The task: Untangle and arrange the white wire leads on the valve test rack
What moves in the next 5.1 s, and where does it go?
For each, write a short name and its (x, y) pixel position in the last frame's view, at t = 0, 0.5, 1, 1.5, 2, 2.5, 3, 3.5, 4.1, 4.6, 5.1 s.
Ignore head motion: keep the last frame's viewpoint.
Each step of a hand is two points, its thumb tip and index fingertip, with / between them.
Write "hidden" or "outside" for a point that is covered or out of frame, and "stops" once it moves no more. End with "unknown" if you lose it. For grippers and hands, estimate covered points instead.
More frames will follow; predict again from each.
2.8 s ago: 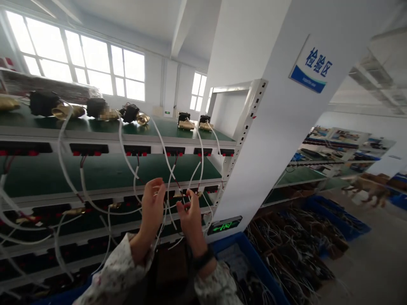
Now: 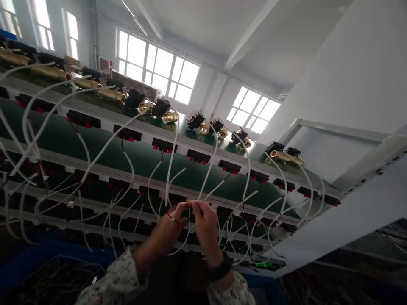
white valve cable: (172, 161) (158, 160) (187, 171) (165, 155) (165, 155) (165, 155) (165, 155) (165, 155) hidden hidden hidden
white lead with red and black ends: hidden hidden hidden hidden (95, 165) (95, 165) (95, 165) (13, 156) (17, 156) hidden hidden
right hand: (193, 200)/(187, 200) (154, 199)/(143, 209) (144, 223)/(133, 243) (167, 259)/(166, 249) (37, 232)/(34, 250) (40, 250)/(36, 247) outside outside outside outside/(8, 171) outside

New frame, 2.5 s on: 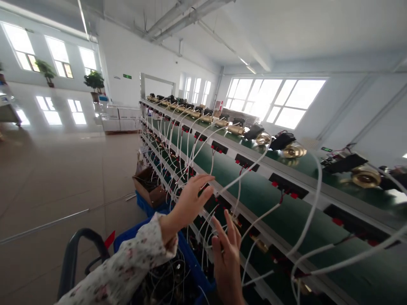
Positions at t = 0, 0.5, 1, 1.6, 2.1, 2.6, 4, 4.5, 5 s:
white lead with red and black ends: (239, 188) (239, 188) (203, 169) (202, 168) hidden hidden hidden hidden hidden
left hand: (205, 184)/(209, 182) (192, 167)/(191, 171) (193, 155)/(193, 161) (178, 171)/(180, 168) (186, 195)/(188, 203) (174, 178)/(176, 179) (166, 164)/(168, 163) (164, 164)/(166, 168) (157, 160)/(158, 154)
right hand: (213, 238)/(208, 233) (166, 184)/(165, 186) (189, 185)/(187, 186) (182, 180)/(181, 181) (199, 166)/(196, 175) (170, 163)/(169, 160) (166, 148)/(171, 151) (166, 148)/(168, 153) (162, 145)/(162, 148)

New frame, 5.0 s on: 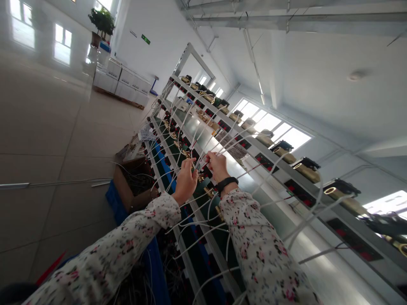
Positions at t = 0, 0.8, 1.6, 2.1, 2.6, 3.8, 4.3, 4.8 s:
right hand: (209, 151)/(208, 156) (209, 153)/(211, 156) outside unknown

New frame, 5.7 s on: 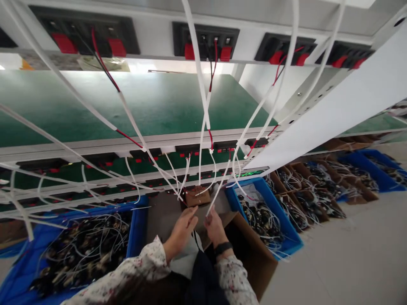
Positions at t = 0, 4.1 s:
white test lead with red tip: (237, 148) (89, 170)
left hand: (197, 217)/(200, 212) (31, 255)/(47, 250)
right hand: (212, 203)/(209, 205) (46, 258)/(56, 267)

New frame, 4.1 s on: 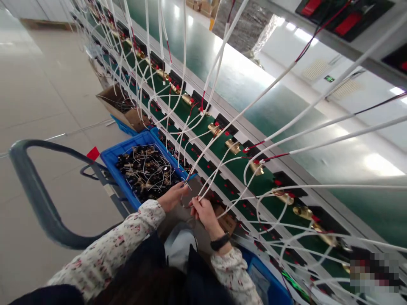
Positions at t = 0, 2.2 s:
white test lead with red tip: (245, 165) (245, 147)
left hand: (188, 186)/(188, 187) (141, 227)/(144, 226)
right hand: (193, 198)/(190, 206) (158, 176)/(165, 165)

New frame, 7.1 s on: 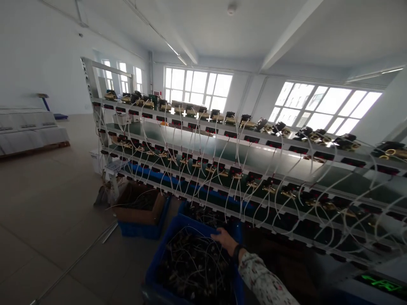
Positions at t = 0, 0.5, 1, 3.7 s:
bunch of white wire leads: (219, 169) (305, 197) (356, 193) (288, 180)
right hand: (215, 234)/(219, 230) (293, 228)/(288, 233) (357, 236)/(349, 244) (281, 213)/(279, 217)

